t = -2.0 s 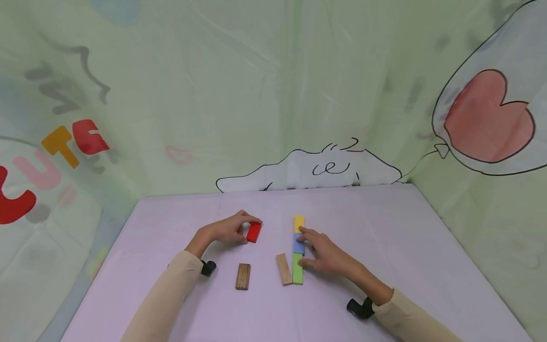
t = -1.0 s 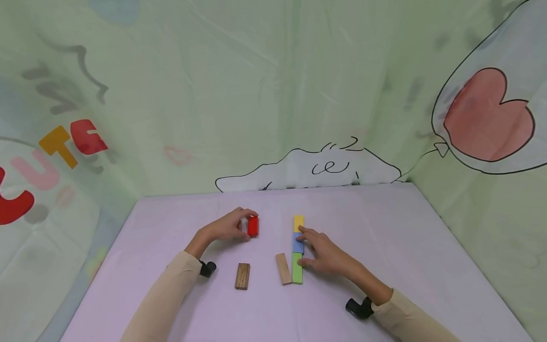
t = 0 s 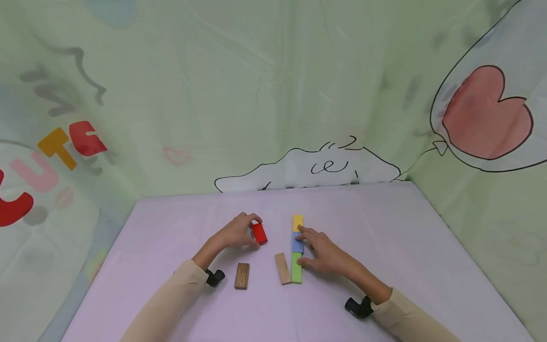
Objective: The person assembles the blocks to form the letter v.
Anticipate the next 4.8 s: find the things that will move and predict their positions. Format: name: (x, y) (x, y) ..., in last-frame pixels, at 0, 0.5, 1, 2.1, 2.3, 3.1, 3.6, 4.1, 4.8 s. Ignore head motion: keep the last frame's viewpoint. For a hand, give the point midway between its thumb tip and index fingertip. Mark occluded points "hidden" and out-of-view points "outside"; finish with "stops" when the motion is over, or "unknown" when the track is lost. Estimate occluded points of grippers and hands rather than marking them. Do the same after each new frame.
red block: (260, 234) (268, 237) (272, 242) stops
left hand: (274, 234) (282, 238) (286, 242) (290, 245) (290, 245) (290, 245) (289, 244) (272, 245) (256, 274)

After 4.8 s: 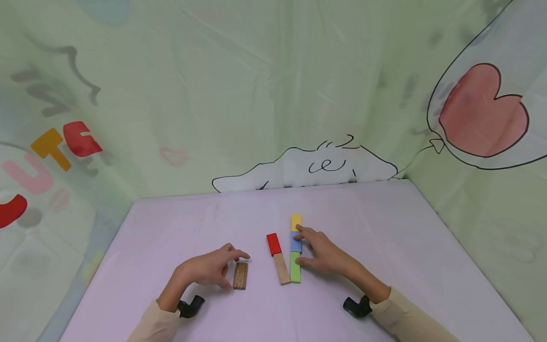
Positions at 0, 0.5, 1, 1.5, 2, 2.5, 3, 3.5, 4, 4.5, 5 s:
dark brown wooden block: (240, 276) (241, 276) (241, 276) (241, 276) (241, 276) (240, 273) (238, 249) (239, 240) (243, 233) (248, 232) (253, 227)
left hand: (254, 274) (254, 277) (254, 278) (255, 277) (256, 277) (255, 274) (253, 251) (253, 242) (256, 235) (261, 234) (267, 228)

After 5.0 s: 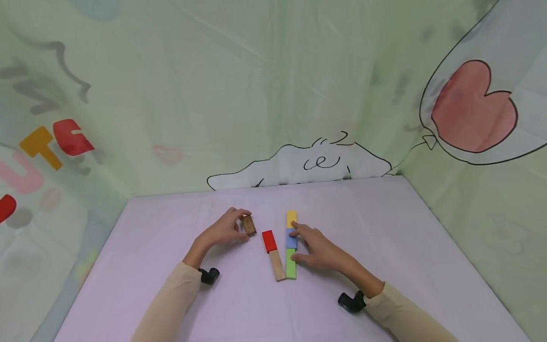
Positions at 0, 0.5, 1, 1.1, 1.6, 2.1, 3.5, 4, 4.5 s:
dark brown wooden block: (249, 225) (256, 222) (260, 221) stops
left hand: (263, 226) (270, 223) (274, 222) stops

